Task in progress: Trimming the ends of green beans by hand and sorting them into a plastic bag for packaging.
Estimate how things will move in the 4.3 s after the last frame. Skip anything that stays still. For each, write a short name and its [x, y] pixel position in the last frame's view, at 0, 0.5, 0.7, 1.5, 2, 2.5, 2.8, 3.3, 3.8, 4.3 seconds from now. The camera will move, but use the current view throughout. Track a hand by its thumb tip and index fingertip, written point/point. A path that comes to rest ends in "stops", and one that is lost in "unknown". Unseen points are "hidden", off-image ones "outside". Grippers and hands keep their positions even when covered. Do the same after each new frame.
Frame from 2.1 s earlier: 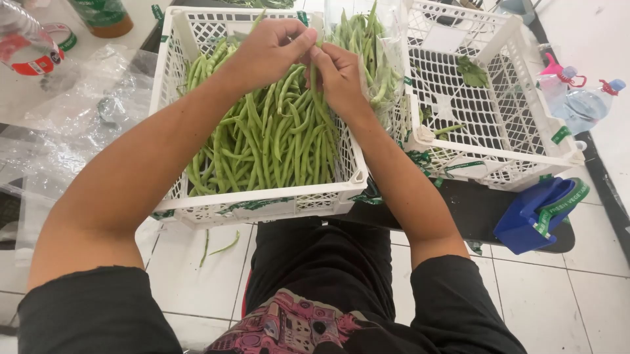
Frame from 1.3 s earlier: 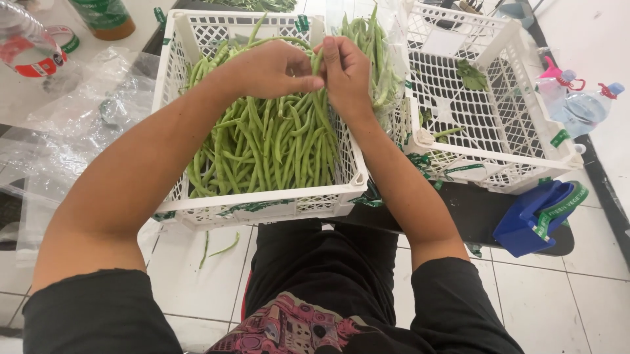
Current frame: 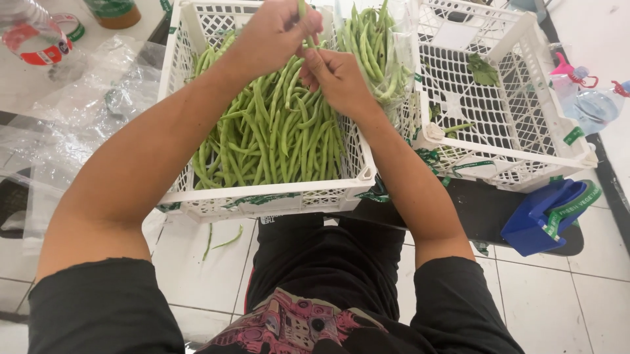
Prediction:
green bean: [307, 31] [309, 42] [305, 38] [304, 31] [308, 33] [308, 42] [312, 44] [313, 44] [312, 48] [307, 51]
left hand: [325, 16]/[314, 40] [311, 2]/[326, 31] [313, 4]/[313, 51] [331, 47]/[348, 54] [317, 24]/[347, 54] [317, 21]/[344, 58] [319, 31]/[346, 49] [327, 32]/[346, 57] [324, 30]/[343, 55] [323, 21]/[341, 38]
right hand: [307, 54]/[301, 78] [301, 63]/[295, 97] [306, 61]/[294, 101] [308, 70]/[290, 105] [304, 68]/[289, 104] [298, 75]/[288, 107] [299, 75]/[286, 113] [303, 68]/[290, 100] [295, 74]/[289, 110] [295, 78]/[289, 107]

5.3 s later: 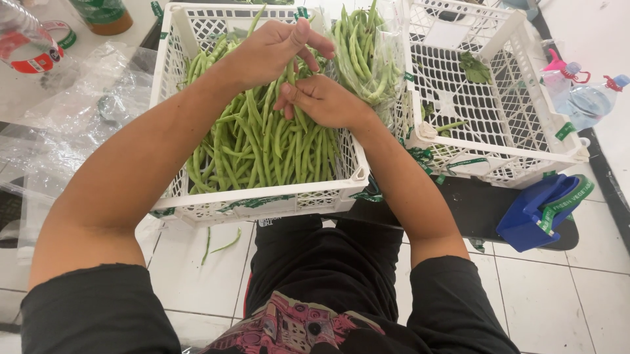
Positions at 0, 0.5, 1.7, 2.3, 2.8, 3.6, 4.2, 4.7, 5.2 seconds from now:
green bean: hidden hidden hidden hidden hidden [371, 23] [379, 36] [291, 35] [272, 49]
left hand: [309, 22]/[333, 52] [312, 28]/[330, 57] [308, 32]/[289, 58] [317, 82]/[320, 86] [318, 86]/[317, 89] [321, 84]/[312, 88] [307, 44]/[316, 54] [292, 25]/[326, 19] outside/[291, 3]
right hand: [282, 88]/[276, 111] [281, 83]/[289, 115] [385, 46]/[364, 36] [367, 45]/[366, 56] [359, 58]/[356, 57] [355, 24]/[378, 6] [396, 25]/[387, 19] [295, 66]/[297, 89] [272, 88]/[278, 94]

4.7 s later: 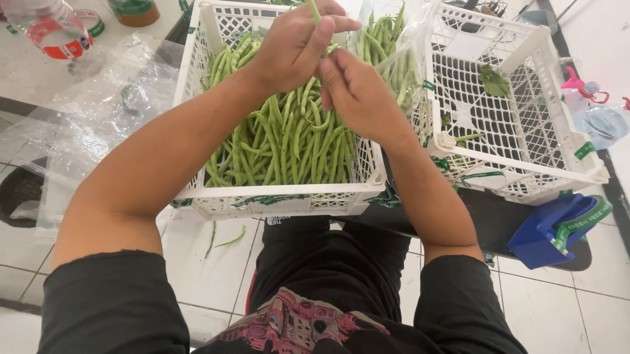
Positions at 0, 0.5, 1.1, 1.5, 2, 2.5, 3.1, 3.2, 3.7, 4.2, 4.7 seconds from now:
green bean: [321, 34] [299, 47] [315, 52] [312, 50] [322, 49] [326, 54] [322, 53] [321, 52] [322, 49] [328, 52] [331, 51]
left hand: [325, 24]/[356, 21] outside/[322, 3] [330, 16]/[335, 46] [327, 8]/[334, 45] [336, 26]/[334, 57] [338, 33]/[334, 63] [334, 23]/[338, 57] [334, 20]/[339, 51] [330, 19]/[343, 53] [342, 29]/[342, 55] [344, 31]/[340, 58]
right hand: [322, 65]/[321, 88] [296, 86]/[300, 93] [297, 95]/[309, 116] [297, 90]/[316, 115] [299, 90]/[308, 111] [300, 92]/[307, 113] [301, 85]/[316, 108] [301, 83]/[323, 107] [309, 79]/[316, 99] [312, 77]/[324, 101] [316, 74]/[332, 97]

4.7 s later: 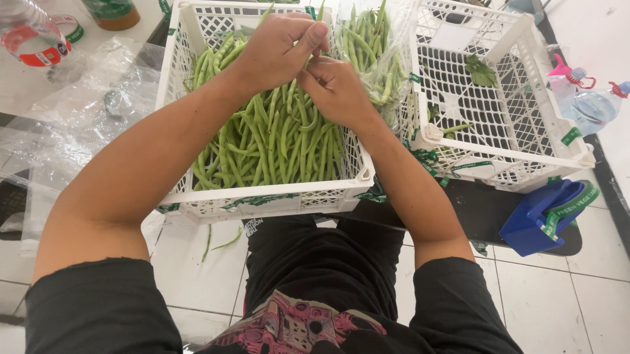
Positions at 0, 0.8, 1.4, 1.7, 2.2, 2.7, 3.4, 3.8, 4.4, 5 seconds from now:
green bean: [313, 47] [314, 48] [315, 49] [315, 53] [315, 57] [318, 58] [316, 75] [343, 44] [340, 49] [332, 56]
left hand: [324, 27]/[323, 54] [324, 26]/[325, 51] [327, 26]/[328, 50] [326, 27]/[327, 50] [326, 30]/[333, 46] [327, 32]/[340, 38] [324, 35]/[341, 41] [328, 55]/[316, 70] [331, 70]/[309, 92] [326, 76]/[297, 86]
right hand: [300, 72]/[317, 94] [303, 71]/[321, 96] [303, 61]/[314, 87] [308, 59]/[304, 82] [305, 56]/[301, 71] [308, 57]/[304, 78] [315, 51]/[305, 72] [339, 40]/[320, 34] [341, 36]/[315, 41] [337, 37]/[312, 39]

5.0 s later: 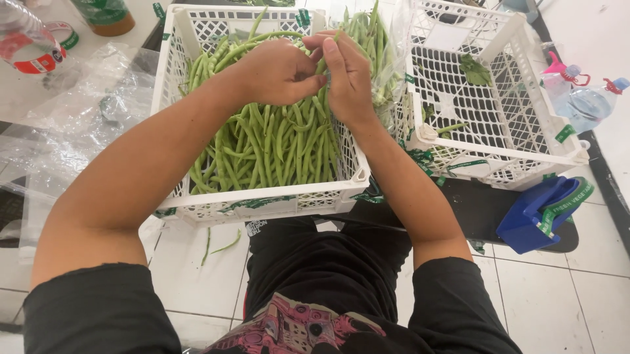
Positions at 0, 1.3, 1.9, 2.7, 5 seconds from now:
green bean: [325, 59] [347, 19] [318, 18] [294, 46] hidden
clear plastic bag of beans: [372, 57] [372, 57] [364, 51] [366, 53] [368, 34]
left hand: [320, 79]/[291, 89] [293, 47]/[280, 64] [297, 5]/[283, 41] [287, 48]/[259, 60] unknown
right hand: [329, 41]/[304, 43] [309, 22]/[296, 12] outside [365, 21]/[371, 25] [286, 76]/[285, 85]

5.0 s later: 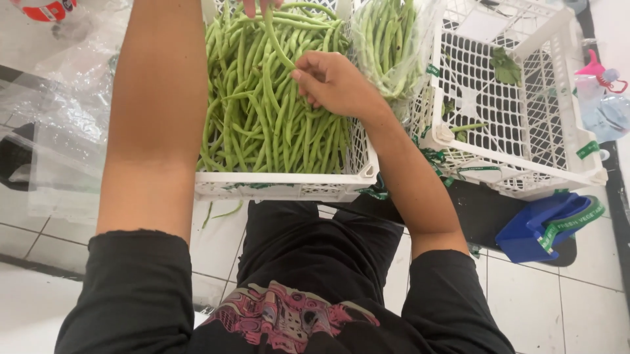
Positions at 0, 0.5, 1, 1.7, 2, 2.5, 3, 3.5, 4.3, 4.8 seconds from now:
green bean: [277, 44] [292, 41] [323, 23] [322, 34] [318, 36] [318, 40] [316, 44] [318, 46] [316, 48] [322, 37]
right hand: [301, 77]/[299, 86] [304, 65]/[309, 81] [335, 35]/[319, 52] [321, 53]/[312, 58] [318, 55]/[314, 78] [317, 60]/[315, 86] [315, 61]/[313, 87] [315, 59]/[314, 89] [315, 59]/[323, 88] [321, 49]/[332, 67]

